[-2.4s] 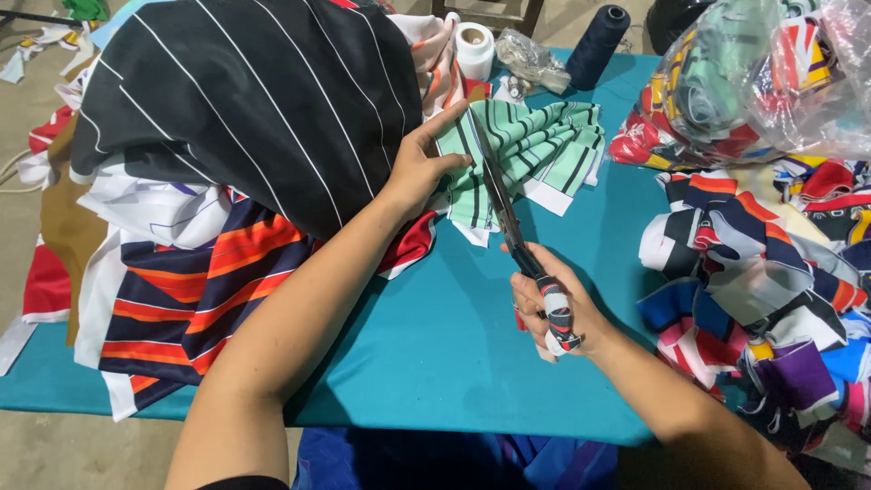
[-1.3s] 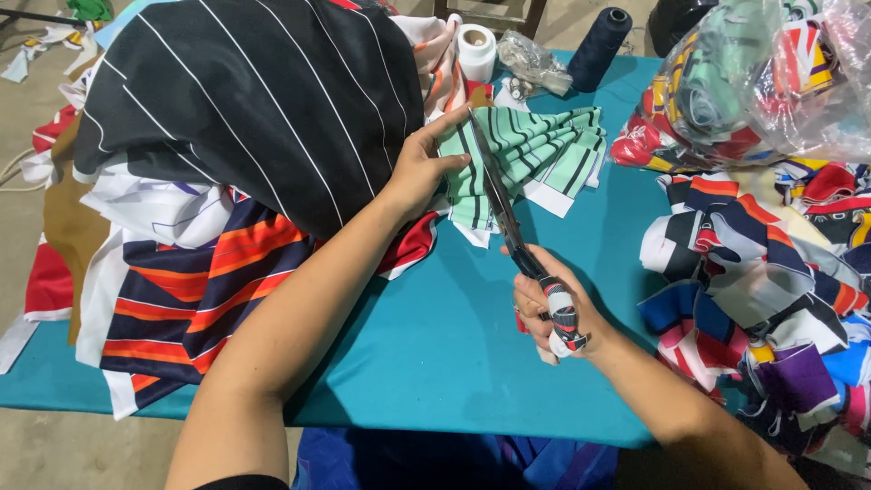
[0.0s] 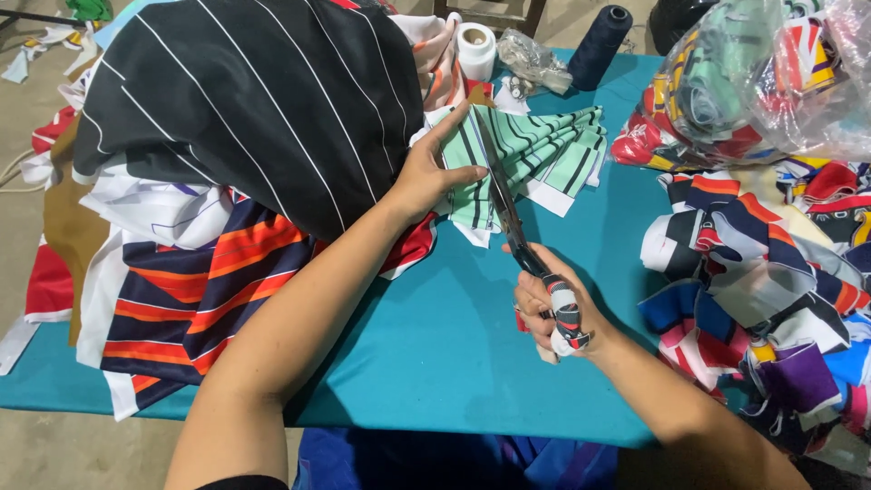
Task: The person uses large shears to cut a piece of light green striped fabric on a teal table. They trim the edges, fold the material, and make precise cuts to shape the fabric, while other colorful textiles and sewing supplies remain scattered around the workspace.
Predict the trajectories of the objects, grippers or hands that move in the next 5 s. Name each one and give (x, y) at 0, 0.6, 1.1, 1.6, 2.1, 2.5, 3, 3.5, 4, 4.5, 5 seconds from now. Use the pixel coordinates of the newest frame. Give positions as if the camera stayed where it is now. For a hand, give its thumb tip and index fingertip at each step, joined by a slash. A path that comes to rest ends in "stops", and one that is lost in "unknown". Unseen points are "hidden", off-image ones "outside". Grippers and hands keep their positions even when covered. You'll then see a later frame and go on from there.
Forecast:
light green striped fabric: (514, 161) (513, 160) (516, 161) (515, 161) (514, 164) (513, 163) (512, 164) (510, 165) (506, 167) (482, 183) (481, 183)
left hand: (485, 171)/(466, 93) (474, 149)/(461, 93) (485, 168)/(466, 95) (477, 150)/(464, 96) (480, 164)/(467, 96) (478, 161)/(465, 95) (481, 170)/(468, 95) (464, 117)/(461, 128) (459, 121)/(470, 130) (473, 132)/(481, 142) (475, 136)/(481, 146)

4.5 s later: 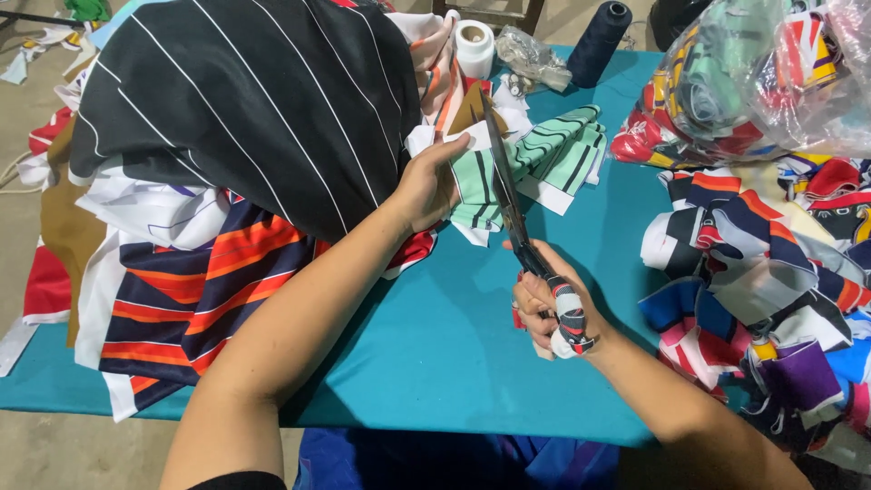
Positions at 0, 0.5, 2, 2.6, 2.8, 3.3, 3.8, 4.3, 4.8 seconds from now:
large shears with cloth-wrapped handle: (517, 231) (515, 232) (518, 231) (562, 200) (567, 208) (596, 284) stops
light green striped fabric: (480, 184) (480, 183) (483, 183) (493, 200) (500, 197) stops
left hand: (472, 132)/(480, 143) (473, 137)/(479, 146) (477, 147)/(486, 154) (523, 189)/(522, 193) (509, 195)/(507, 194) (513, 210)/(491, 204) (507, 215)/(510, 204) (508, 215)/(516, 205) (509, 218)/(516, 210)
right hand: (522, 273)/(503, 248) (522, 272)/(504, 247) (516, 273)/(503, 247) (537, 259)/(573, 202) (580, 266)/(589, 208) (580, 271)/(627, 196) (608, 211)/(614, 161) (567, 201)/(543, 170) (540, 183)/(519, 143)

